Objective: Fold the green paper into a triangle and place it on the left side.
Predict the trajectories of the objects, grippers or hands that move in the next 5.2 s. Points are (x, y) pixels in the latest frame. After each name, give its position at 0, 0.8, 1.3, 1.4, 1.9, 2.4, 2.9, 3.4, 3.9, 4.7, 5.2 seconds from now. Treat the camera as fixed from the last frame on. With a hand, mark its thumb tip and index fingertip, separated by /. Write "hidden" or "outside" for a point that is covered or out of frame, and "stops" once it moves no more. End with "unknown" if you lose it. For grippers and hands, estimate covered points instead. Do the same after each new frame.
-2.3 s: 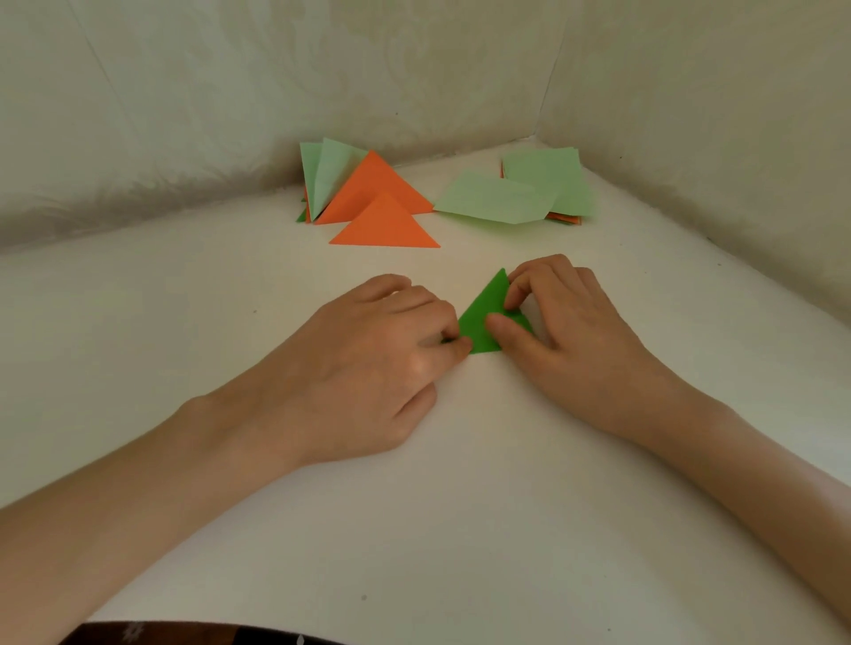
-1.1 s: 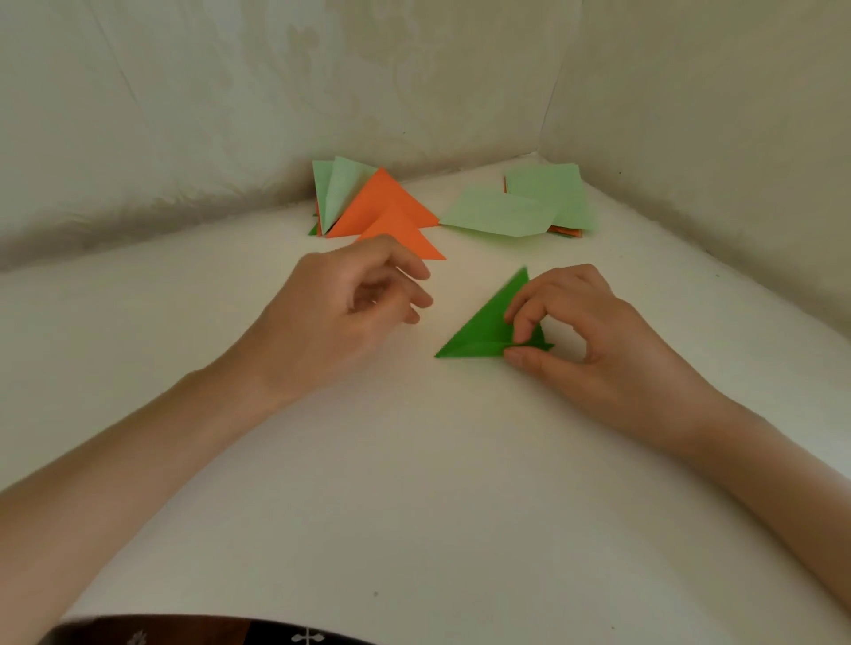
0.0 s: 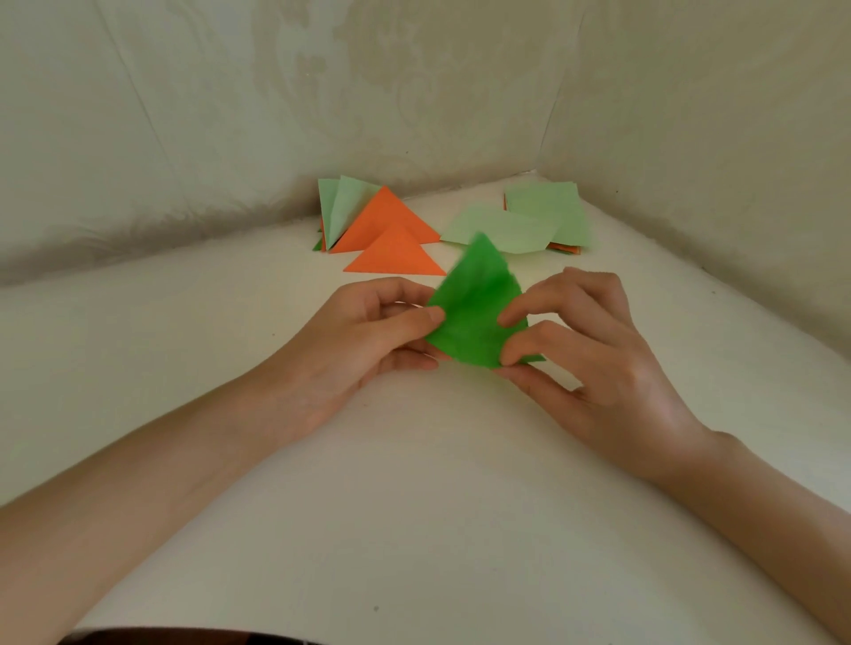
dark green paper: (479, 309) (497, 294) (500, 303) (497, 298) (520, 306) (509, 309) (482, 349) (476, 347) (488, 354) (481, 352) (485, 358)
left hand: (445, 318)/(455, 308) (453, 339)/(467, 316) (466, 344)/(468, 318) (464, 339)/(453, 309) (460, 333)/(470, 321) (458, 340)/(460, 322) (438, 346)/(448, 338) (405, 374)/(425, 366) (406, 375)/(433, 365) (416, 383)/(433, 363) (462, 333)/(434, 326)
right hand: (499, 338)/(506, 346) (499, 333)/(511, 304) (495, 337)/(507, 309) (508, 325)/(513, 307) (543, 286)/(512, 307) (514, 325)/(511, 307) (510, 354)/(473, 326) (512, 373)/(457, 362) (529, 347)/(472, 319) (482, 361)/(465, 331) (495, 340)/(455, 322)

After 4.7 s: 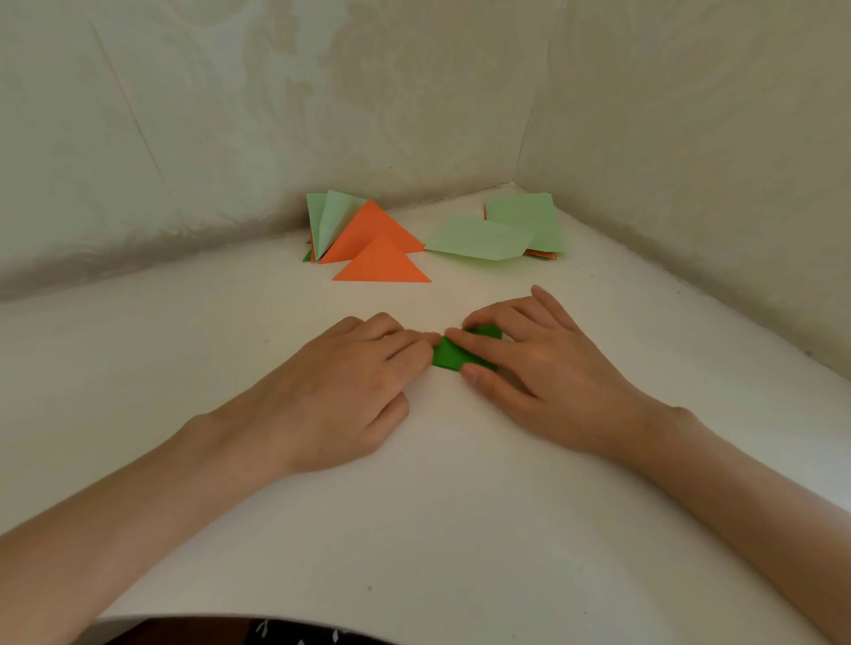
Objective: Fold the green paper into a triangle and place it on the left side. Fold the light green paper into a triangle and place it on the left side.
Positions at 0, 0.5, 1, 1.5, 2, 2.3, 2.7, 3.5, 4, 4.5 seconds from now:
dark green paper: (463, 351) (467, 356) (475, 357) (432, 239) (370, 249) (364, 232) (374, 235) (369, 270) stops
light green paper: (481, 239) (481, 239) (481, 239) (481, 239) (481, 239) (457, 230) (475, 259) (463, 316) (475, 334) (473, 321)
left hand: (403, 382)/(420, 364) (445, 334)/(419, 329) (429, 357)/(428, 344) (376, 250)/(374, 256) (351, 305)/(358, 301) (370, 293)/(368, 278) (362, 294)/(365, 281) (367, 343)/(423, 327) (441, 357)/(439, 339) (441, 342)/(426, 325)
right hand: (464, 360)/(449, 334) (476, 340)/(439, 325) (470, 356)/(454, 323) (469, 253)/(461, 256) (437, 277)/(391, 255) (457, 258)/(455, 224) (461, 280)/(471, 259) (444, 371)/(448, 374) (483, 310)/(487, 343) (486, 300)/(482, 313)

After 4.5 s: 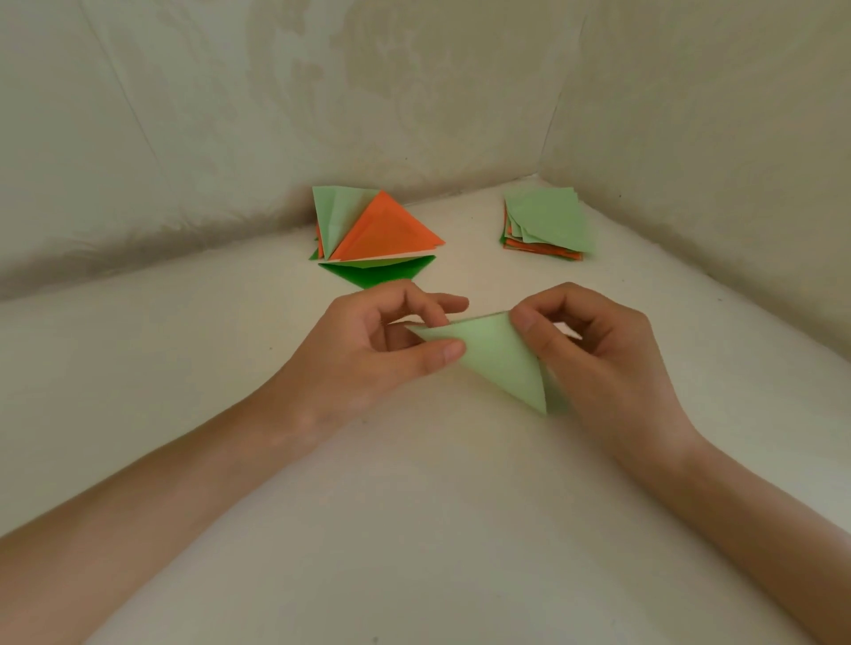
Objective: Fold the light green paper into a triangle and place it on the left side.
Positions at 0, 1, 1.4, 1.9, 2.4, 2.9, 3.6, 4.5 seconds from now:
light green paper: (503, 354) (511, 366) (519, 365) (526, 363) (509, 387) (507, 383) (506, 376) (527, 387)
left hand: (459, 360)/(442, 339) (470, 346)/(484, 315) (468, 342)/(479, 314) (449, 319)/(458, 313) (473, 352)/(475, 347) (464, 340)/(482, 326) (468, 352)/(491, 329) (439, 392)/(474, 386)
right hand: (509, 311)/(505, 327) (488, 337)/(497, 330) (497, 329)/(502, 327) (508, 321)/(509, 323) (480, 352)/(476, 356) (491, 352)/(487, 349) (492, 344)/(495, 354) (563, 352)/(503, 353)

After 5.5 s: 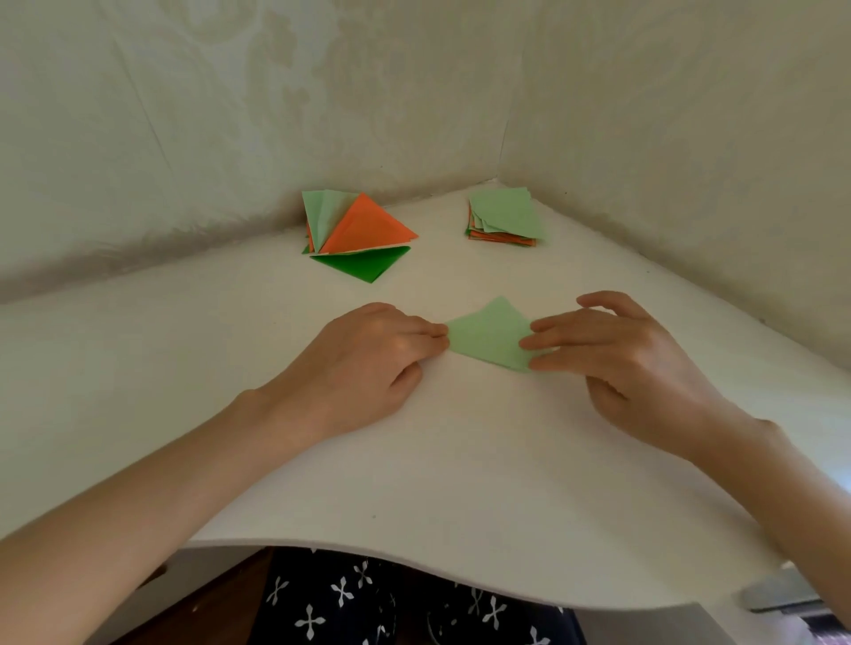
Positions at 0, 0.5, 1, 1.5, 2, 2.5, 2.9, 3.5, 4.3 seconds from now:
light green paper: (495, 335) (478, 329) (488, 320) (479, 328) (473, 321) (479, 322) (477, 325) (471, 312) (497, 267)
left hand: (413, 354)/(440, 353) (408, 348)/(432, 342) (439, 357)/(468, 343) (432, 324)/(446, 328) (466, 355)/(470, 348) (477, 347)/(473, 343) (467, 333)/(467, 327) (433, 285)/(424, 264) (481, 297)/(442, 287)
right hand: (595, 349)/(526, 355) (539, 359)/(473, 357) (515, 367)/(461, 361) (505, 366)/(482, 333) (492, 359)/(478, 351) (480, 352)/(480, 346) (482, 350)/(476, 343) (479, 352)/(475, 307) (520, 292)/(531, 279)

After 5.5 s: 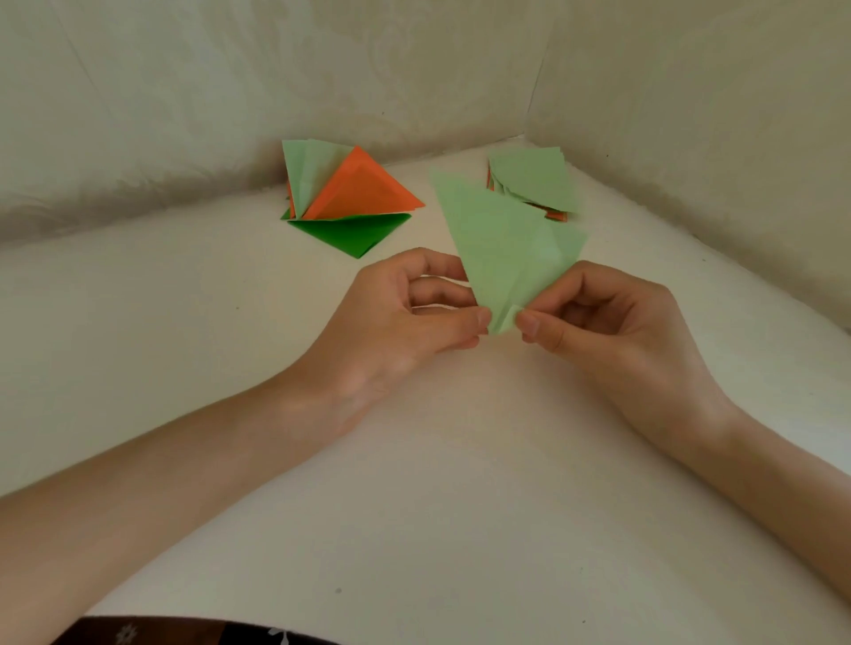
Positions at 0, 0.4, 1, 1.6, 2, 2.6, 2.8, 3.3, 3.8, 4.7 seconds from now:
light green paper: (508, 247) (511, 251) (508, 252) (506, 254) (511, 285) (504, 318) (502, 318) (512, 320) (512, 321) (523, 323)
left hand: (490, 324)/(487, 283) (496, 327)/(501, 314) (506, 341)/(512, 321) (497, 328)/(497, 305) (456, 321)/(480, 321) (479, 353)/(469, 348) (482, 346)/(470, 350) (477, 331)/(448, 349) (454, 320)/(460, 317) (460, 353)/(474, 357)
right hand: (512, 324)/(531, 327) (512, 322)/(540, 323) (506, 327)/(541, 300) (532, 305)/(573, 278) (509, 348)/(491, 287) (495, 354)/(481, 349) (492, 337)/(496, 356) (489, 318)/(535, 336) (499, 319)/(546, 322) (496, 326)/(504, 297)

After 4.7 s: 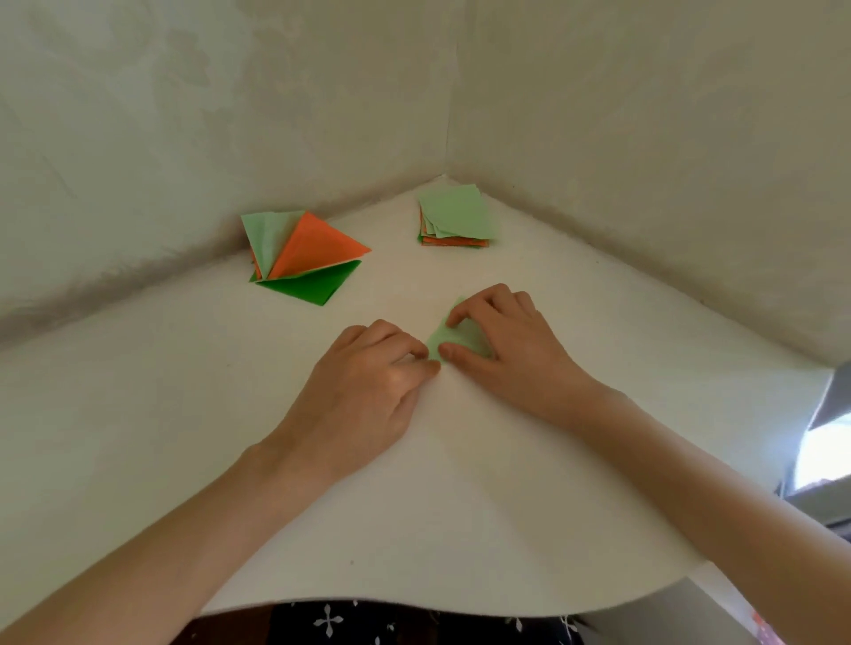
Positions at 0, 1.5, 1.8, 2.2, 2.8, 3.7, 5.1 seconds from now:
light green paper: (461, 338) (449, 297) (431, 309) (426, 315) (432, 292) (435, 302) (457, 333)
left hand: (416, 370)/(429, 371) (418, 331)/(404, 299) (399, 315)/(406, 310) (422, 348)/(410, 316) (412, 321)/(428, 305) (424, 341)/(428, 318) (412, 353)/(413, 353)
right hand: (442, 343)/(446, 318) (463, 320)/(458, 322) (455, 325)/(452, 334) (451, 335)/(445, 339) (458, 322)/(461, 301) (450, 321)/(448, 339) (465, 329)/(481, 273)

